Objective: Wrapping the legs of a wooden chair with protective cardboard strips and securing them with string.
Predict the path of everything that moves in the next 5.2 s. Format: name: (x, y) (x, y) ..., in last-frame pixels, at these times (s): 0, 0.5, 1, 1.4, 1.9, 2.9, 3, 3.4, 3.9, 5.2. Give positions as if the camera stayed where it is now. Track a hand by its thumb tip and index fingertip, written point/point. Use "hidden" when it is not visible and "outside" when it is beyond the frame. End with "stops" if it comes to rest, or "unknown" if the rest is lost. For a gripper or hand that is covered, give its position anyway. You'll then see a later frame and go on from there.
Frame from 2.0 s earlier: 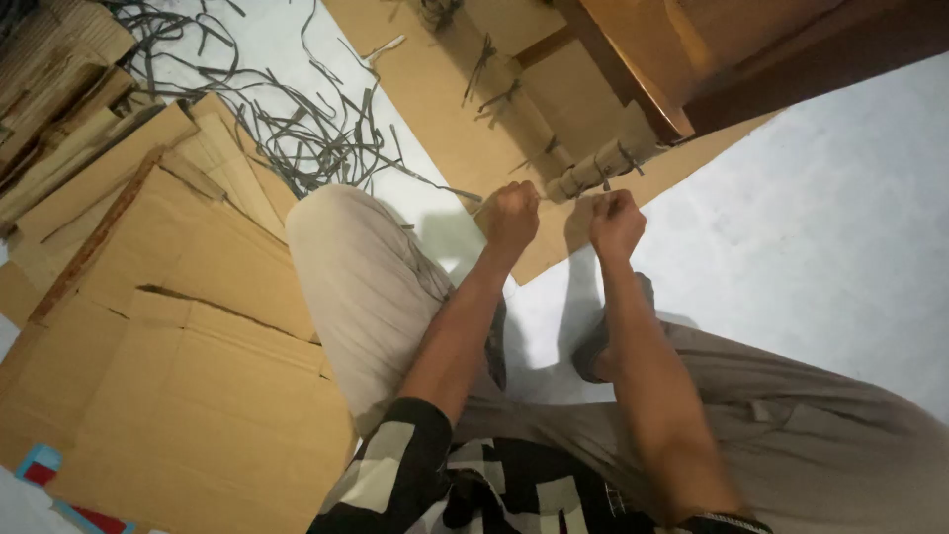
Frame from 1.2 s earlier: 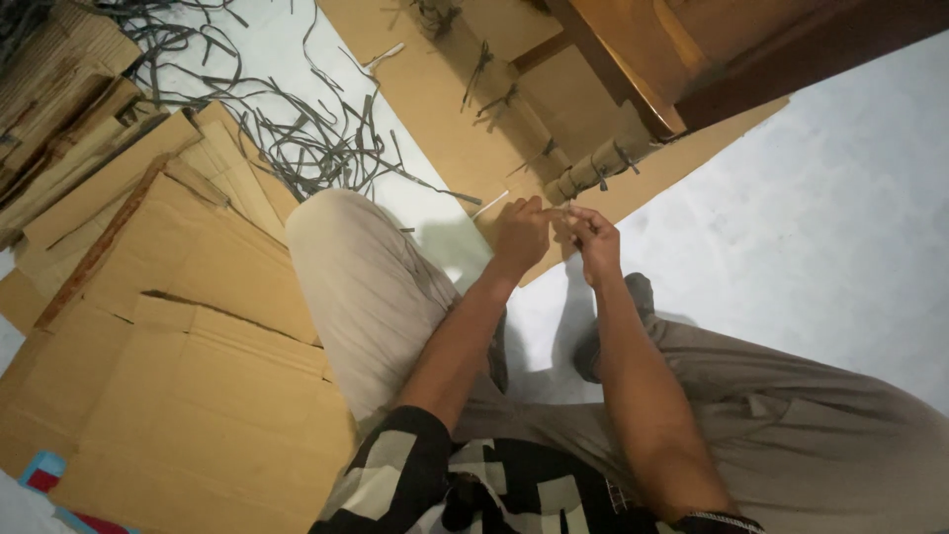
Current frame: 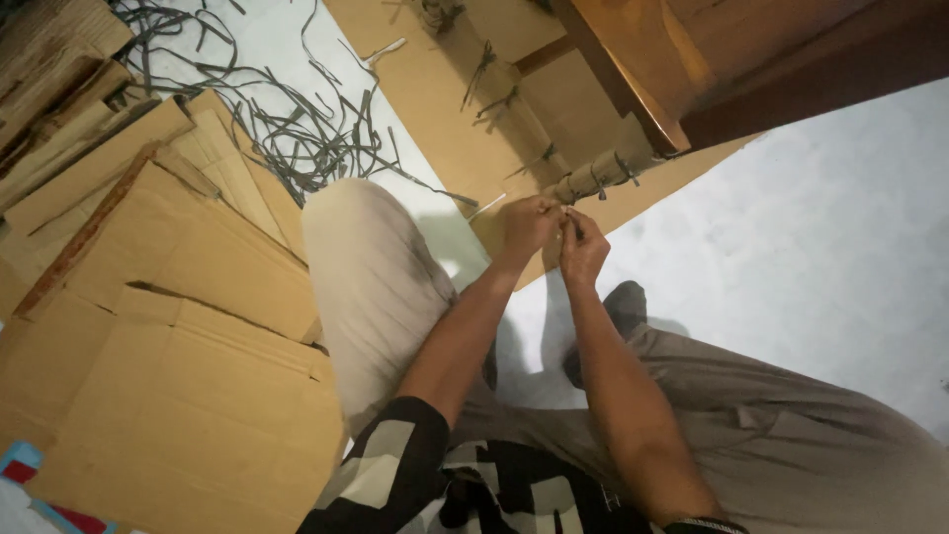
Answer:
short dark string: hidden hidden hidden hidden hidden hidden hidden hidden (402, 221) (542, 216)
left hand: (563, 212)/(556, 212) (555, 211)/(555, 210) (556, 210)/(553, 210) (552, 213)/(550, 212) (551, 217)/(554, 208) (541, 201)/(543, 199) (540, 204)/(541, 200) (527, 218)/(528, 212) (478, 222)/(472, 204) (556, 272)/(556, 271)
right hand: (564, 218)/(565, 211) (566, 214)/(577, 218) (561, 217)/(561, 212) (558, 217)/(559, 211) (561, 215)/(558, 212) (571, 224)/(572, 230) (571, 228)/(573, 231) (557, 242)/(559, 248) (536, 259)/(540, 256) (565, 226)/(562, 226)

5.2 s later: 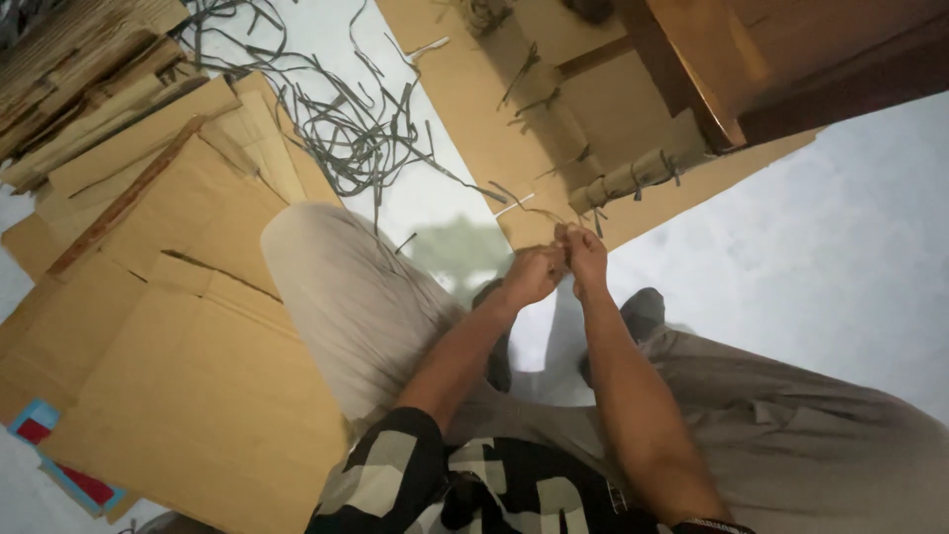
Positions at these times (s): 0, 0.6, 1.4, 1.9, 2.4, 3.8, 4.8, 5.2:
short dark string: (549, 217) (604, 219) (575, 225) (558, 218) (561, 220) (560, 209) (562, 216) (550, 217)
left hand: (560, 271)/(560, 270) (545, 219)/(550, 210) (537, 170)/(540, 183) (533, 210)/(534, 220) (556, 229)/(556, 228) (545, 231)/(557, 224) (554, 221)/(557, 218) (541, 233)/(542, 234)
right hand: (570, 228)/(567, 229) (663, 231)/(658, 254) (599, 186)/(591, 186) (603, 224)/(602, 233) (566, 244)/(564, 246) (566, 222)/(563, 215) (564, 227)/(565, 228) (559, 235)/(556, 233)

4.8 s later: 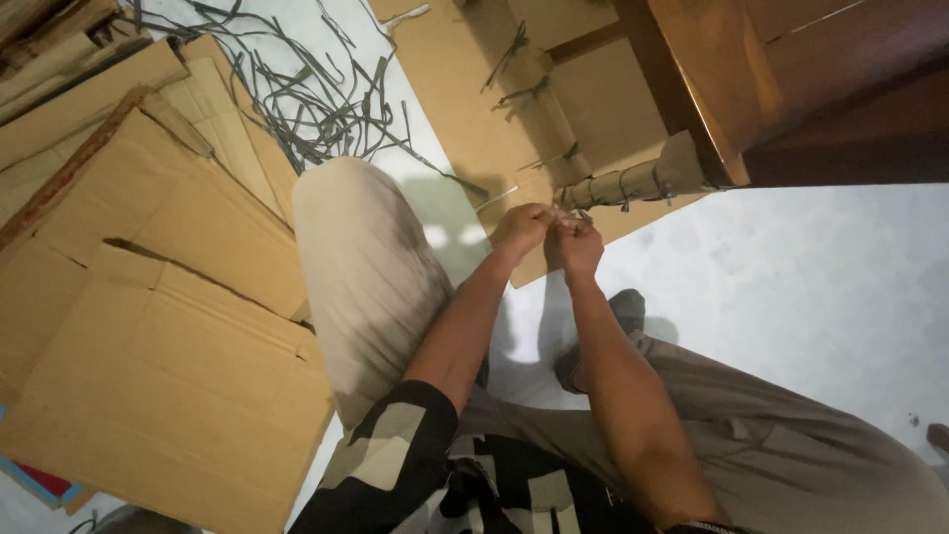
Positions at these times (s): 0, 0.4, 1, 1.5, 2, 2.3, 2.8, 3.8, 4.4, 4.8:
left hand: (553, 218)/(555, 213) (538, 230)/(539, 230) (531, 207)/(534, 205) (535, 197)/(537, 197) (541, 226)/(546, 228) (550, 223)/(546, 224) (551, 213)/(550, 219) (545, 217)/(545, 221) (539, 211)/(541, 216) (530, 198)/(534, 199)
right hand: (561, 223)/(563, 224) (557, 233)/(554, 230) (593, 221)/(597, 224) (596, 222)/(597, 227) (565, 229)/(568, 214) (565, 224)/(572, 218) (557, 225)/(561, 222) (550, 224)/(556, 224) (551, 223)/(553, 222) (561, 227)/(568, 229)

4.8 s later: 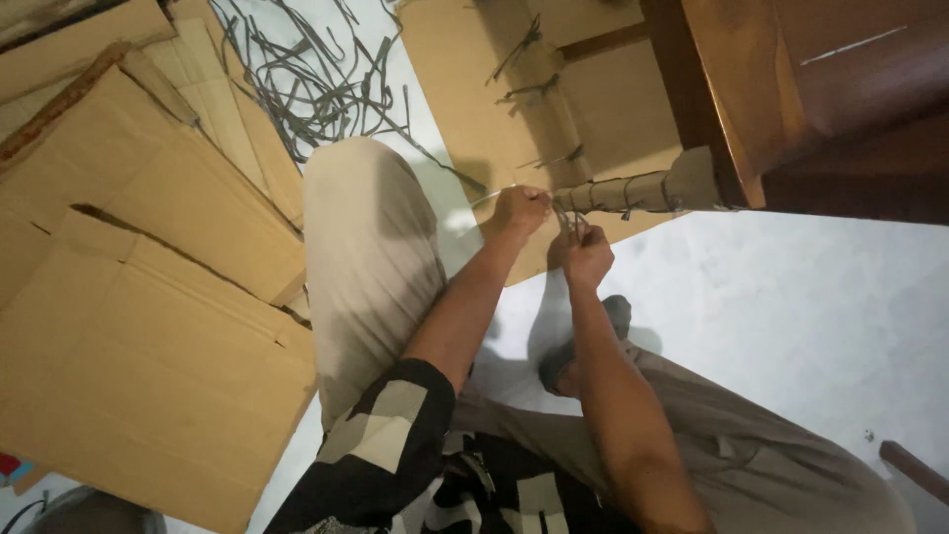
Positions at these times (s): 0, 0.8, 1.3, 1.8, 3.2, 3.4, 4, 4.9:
wooden chair: (783, 101) (783, 101) (783, 101) (783, 101) outside outside outside outside
short dark string: (560, 209) (570, 207) (579, 207) (582, 212) hidden hidden hidden hidden
left hand: (546, 202)/(549, 203) (556, 193)/(558, 193) (558, 206)/(560, 204) (560, 221)/(561, 219) (868, 241)/(920, 167) outside outside/(933, 166) (927, 173)/(828, 130)
right hand: (573, 233)/(580, 236) (585, 239)/(585, 244) (592, 244)/(592, 247) (590, 250)/(590, 252) outside outside outside outside

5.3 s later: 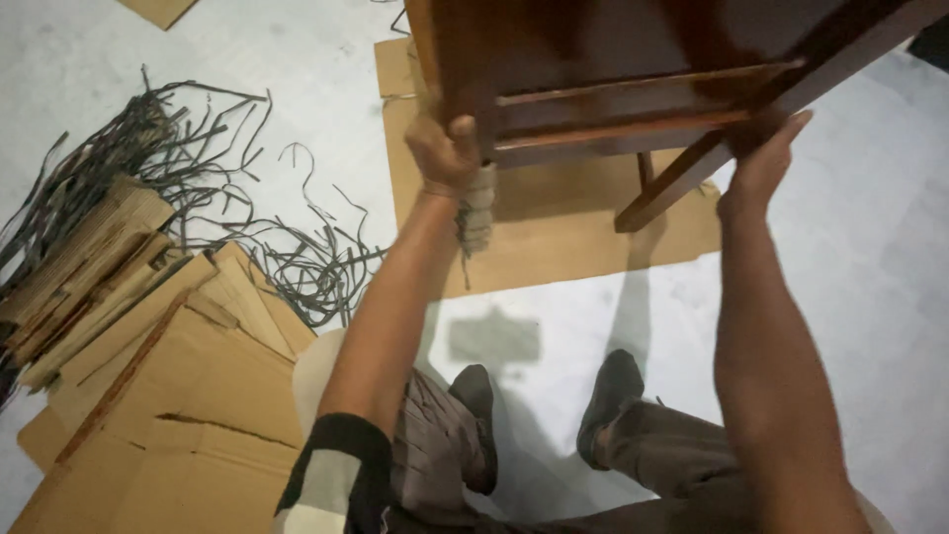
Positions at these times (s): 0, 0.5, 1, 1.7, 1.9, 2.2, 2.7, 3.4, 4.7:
wooden chair: (623, 74) (572, 84) (577, 99) (593, 104) (604, 103) (616, 107) (308, 235) stops
left hand: (465, 118)/(445, 79) (379, 81)/(362, 48) (550, 175)/(519, 149) (500, 135)/(483, 99) (487, 124)/(472, 89) (475, 135)/(474, 114) (485, 283)/(487, 280) (409, 365)/(411, 363) (239, 376)/(234, 365)
right hand: (807, 121)/(761, 105) (691, 211)/(672, 201) (680, 219)/(657, 219) (613, 226)/(604, 222) (591, 228)/(581, 219) (564, 241)/(555, 236) (525, 296)/(520, 305) (435, 365)/(438, 367) (258, 313)/(246, 302)

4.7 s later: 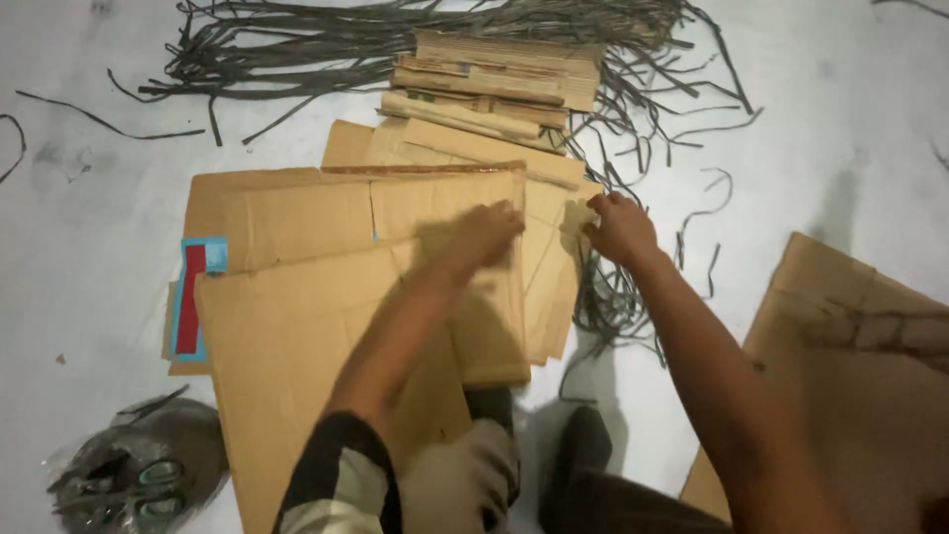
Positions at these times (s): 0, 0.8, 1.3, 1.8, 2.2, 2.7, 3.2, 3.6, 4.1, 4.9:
flat cardboard strip: (494, 154) (500, 193) (489, 192) (476, 206) (452, 237) (445, 239) (447, 240) (454, 242) (442, 240) hidden
bunch of folded cardboard strips: (467, 117) (467, 117) (467, 117) (467, 117) (479, 150) (471, 165) (478, 214) (487, 215) (474, 209) (508, 221)
curled corrugated cardboard strips: (480, 83) (480, 83) (480, 83) (480, 83) (480, 83) (480, 83) (480, 83) (514, 126) (514, 154) (546, 247)
left hand: (512, 239)/(519, 228) (513, 287)/(505, 285) (503, 287)/(495, 291) (500, 265)/(489, 269) (487, 267)/(476, 273) (492, 264)/(474, 274) (480, 267)/(468, 270) (486, 266)/(472, 273) (477, 264)/(470, 267) (539, 307)/(528, 287)
right hand: (589, 228)/(590, 207) (557, 250)/(552, 219) (558, 237)/(553, 200) (530, 313)/(516, 280) (540, 205)/(547, 165) (531, 219)/(537, 201) (555, 200)/(563, 176) (580, 182)/(577, 169) (575, 259)/(560, 235) (603, 286)/(591, 294)

